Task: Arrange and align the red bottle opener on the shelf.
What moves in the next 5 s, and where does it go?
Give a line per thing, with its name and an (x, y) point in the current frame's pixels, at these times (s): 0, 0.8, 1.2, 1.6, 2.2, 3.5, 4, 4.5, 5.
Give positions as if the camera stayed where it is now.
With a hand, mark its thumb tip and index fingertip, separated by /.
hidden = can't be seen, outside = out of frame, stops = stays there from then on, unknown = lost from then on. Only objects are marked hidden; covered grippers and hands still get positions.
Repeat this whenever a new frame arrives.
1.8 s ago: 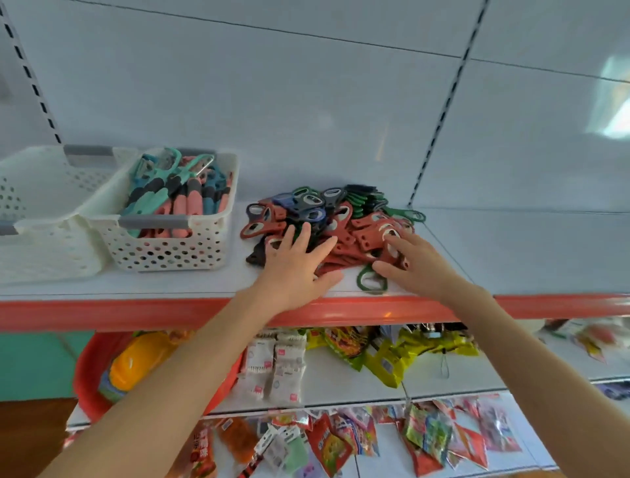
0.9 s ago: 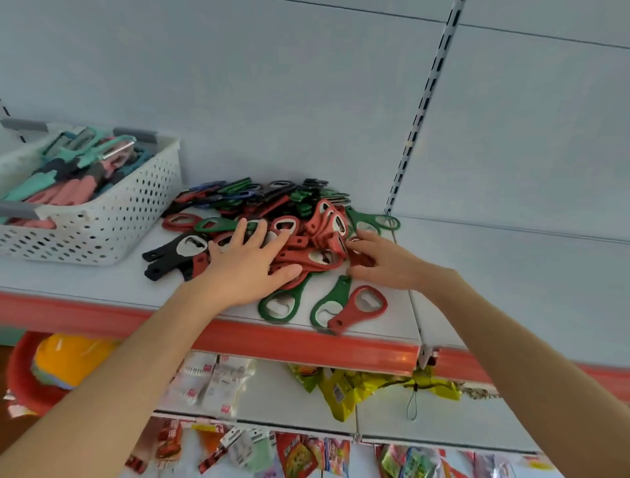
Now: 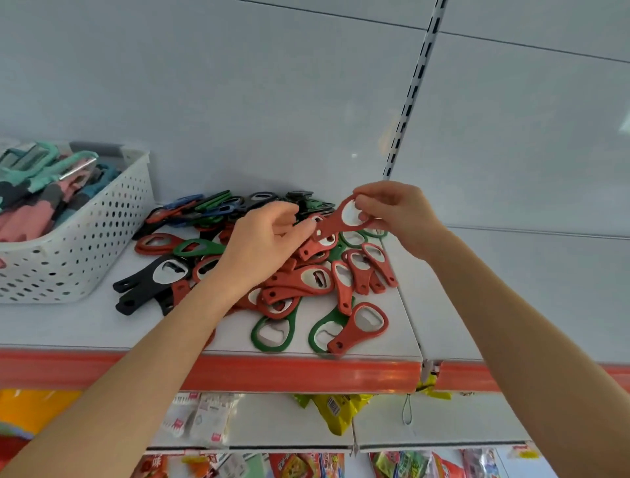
stack of red bottle openers: (342, 218) (329, 230) (330, 242) (311, 241) (306, 249) (298, 261) (307, 261) (290, 261) (247, 255)
left hand: (313, 219)/(301, 201) (352, 231)/(346, 215) (339, 253)/(349, 225) (322, 243)/(324, 210) (320, 256)/(317, 211) (311, 248)/(313, 224) (327, 257)/(325, 224) (310, 228)/(305, 214) (264, 242)/(262, 213)
right hand: (356, 203)/(351, 194) (354, 207)/(360, 209) (351, 207)/(349, 225) (376, 245)/(374, 237) (349, 262)/(345, 247) (351, 275)/(360, 260) (352, 271)/(353, 256) (345, 251)/(343, 249) (321, 268)/(333, 271)

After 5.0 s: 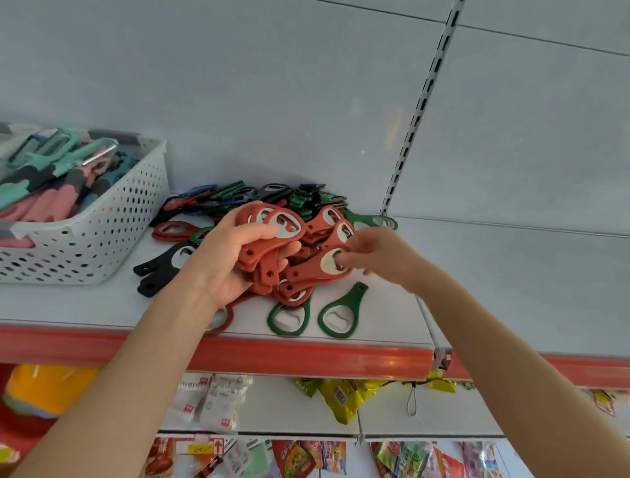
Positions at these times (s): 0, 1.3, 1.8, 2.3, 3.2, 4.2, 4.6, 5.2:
stack of red bottle openers: (266, 241) (359, 255) (467, 243) (493, 282) (494, 284) (581, 255) outside outside
left hand: (282, 229)/(280, 201) (383, 227)/(381, 219) (475, 230)/(451, 220) (498, 289)/(483, 258) (494, 281)/(466, 245) (569, 254)/(563, 248) outside outside
right hand: (335, 258)/(347, 261) (384, 213)/(380, 208) (482, 253)/(460, 250) (503, 297)/(480, 259) (500, 301)/(494, 259) (587, 278)/(582, 255) outside outside

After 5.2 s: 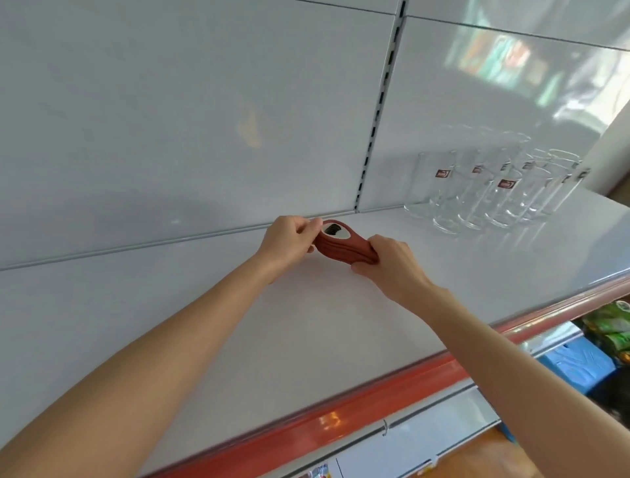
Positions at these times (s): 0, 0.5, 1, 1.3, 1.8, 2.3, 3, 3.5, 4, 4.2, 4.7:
stack of red bottle openers: (345, 243) (350, 217) (349, 215) (349, 214) (349, 214) (350, 215) (347, 215) (347, 216) (347, 218) (347, 218) hidden
left hand: (319, 218)/(319, 239) (312, 255)/(301, 250) (310, 254)/(299, 250) (310, 253)/(300, 249) (310, 252)/(300, 249) (310, 253)/(300, 248) (310, 252)/(300, 249) (308, 251)/(299, 253) (184, 277)/(186, 254) outside unknown
right hand: (354, 261)/(368, 261) (364, 231)/(368, 227) (356, 235)/(367, 227) (352, 224)/(368, 224) (354, 218)/(360, 218) (354, 237)/(363, 219) (360, 212)/(353, 213) (358, 214)/(352, 215) (243, 214)/(247, 195) (83, 244)/(95, 217) outside

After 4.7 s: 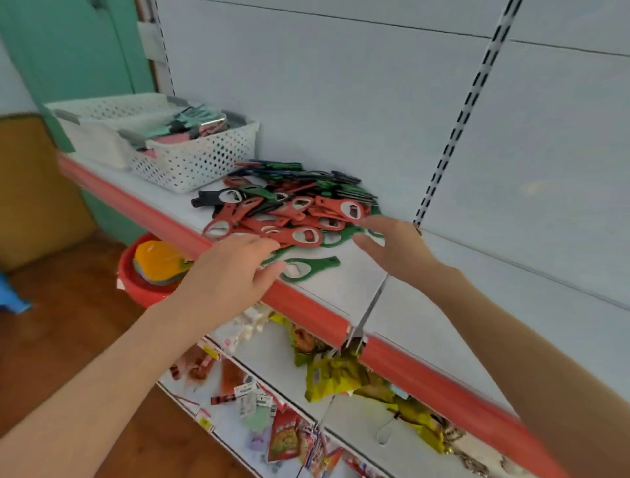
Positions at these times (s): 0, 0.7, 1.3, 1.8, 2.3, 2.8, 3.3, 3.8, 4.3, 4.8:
stack of red bottle openers: hidden (311, 186) (243, 172) (253, 173) (274, 193) (250, 185) (262, 186) (272, 194) (289, 193) (279, 200)
left hand: (284, 259)/(280, 238) (293, 180)/(295, 183) (246, 176)/(247, 160) (260, 166)/(261, 158) (279, 189)/(291, 179) (261, 177)/(267, 164) (268, 180)/(274, 164) (278, 180)/(288, 169) (295, 186)/(300, 168) (288, 179)/(297, 174)
right hand: (354, 232)/(356, 218) (340, 189)/(335, 185) (310, 185)/(305, 190) (298, 232)/(314, 240) (295, 173)/(289, 173) (301, 230)/(306, 226) (325, 208)/(336, 211) (345, 234)/(346, 232) (311, 203)/(301, 197) (322, 205)/(318, 198)

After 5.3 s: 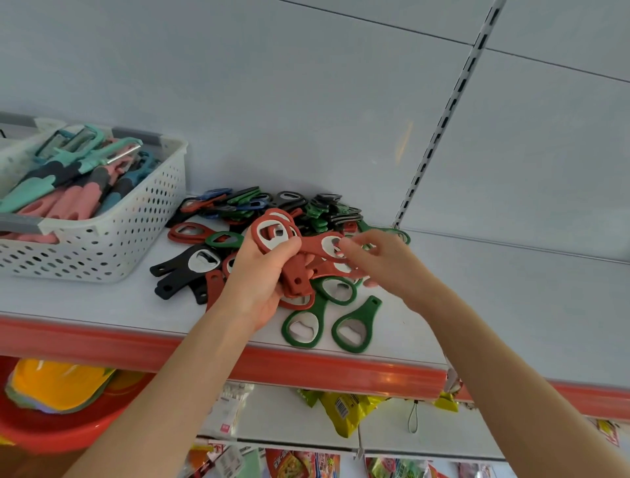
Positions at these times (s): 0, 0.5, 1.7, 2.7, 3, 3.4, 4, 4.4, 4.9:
stack of red bottle openers: (282, 248) (286, 256) (239, 257) (407, 248) (521, 261) (530, 293) (531, 296) (525, 289) (525, 290)
left hand: (301, 238)/(290, 213) (301, 243)/(310, 239) (257, 247)/(255, 228) (422, 236)/(394, 218) (539, 262)/(513, 243) (533, 304)/(517, 278) (524, 297)/(513, 266) (521, 291)/(505, 260) (515, 290)/(493, 253)
right hand: (338, 241)/(340, 248) (320, 221)/(315, 226) (313, 269)/(331, 279) (411, 273)/(400, 260) (526, 289)/(523, 258) (545, 308)/(522, 279) (550, 308)/(535, 272) stops

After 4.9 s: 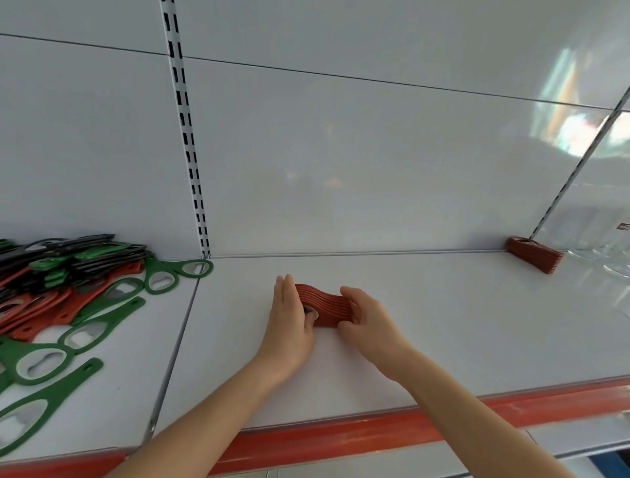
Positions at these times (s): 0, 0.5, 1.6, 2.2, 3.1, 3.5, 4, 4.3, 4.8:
stack of red bottle openers: (323, 306) (321, 307) (474, 298) (516, 270) (494, 255) (496, 255) (514, 255) (514, 255) hidden
left hand: (309, 308)/(288, 270) (292, 307)/(294, 269) (470, 274)/(471, 281) (495, 282)/(476, 274) (490, 283)/(474, 269) (489, 284)/(471, 274) (482, 277)/(445, 270) (315, 321)/(285, 298) outside
right hand: (344, 322)/(338, 285) (341, 319)/(336, 291) (499, 313)/(514, 313) (550, 281)/(551, 279) (523, 270)/(530, 265) (532, 253)/(522, 251) (484, 240)/(477, 229) (350, 257)/(343, 242) outside

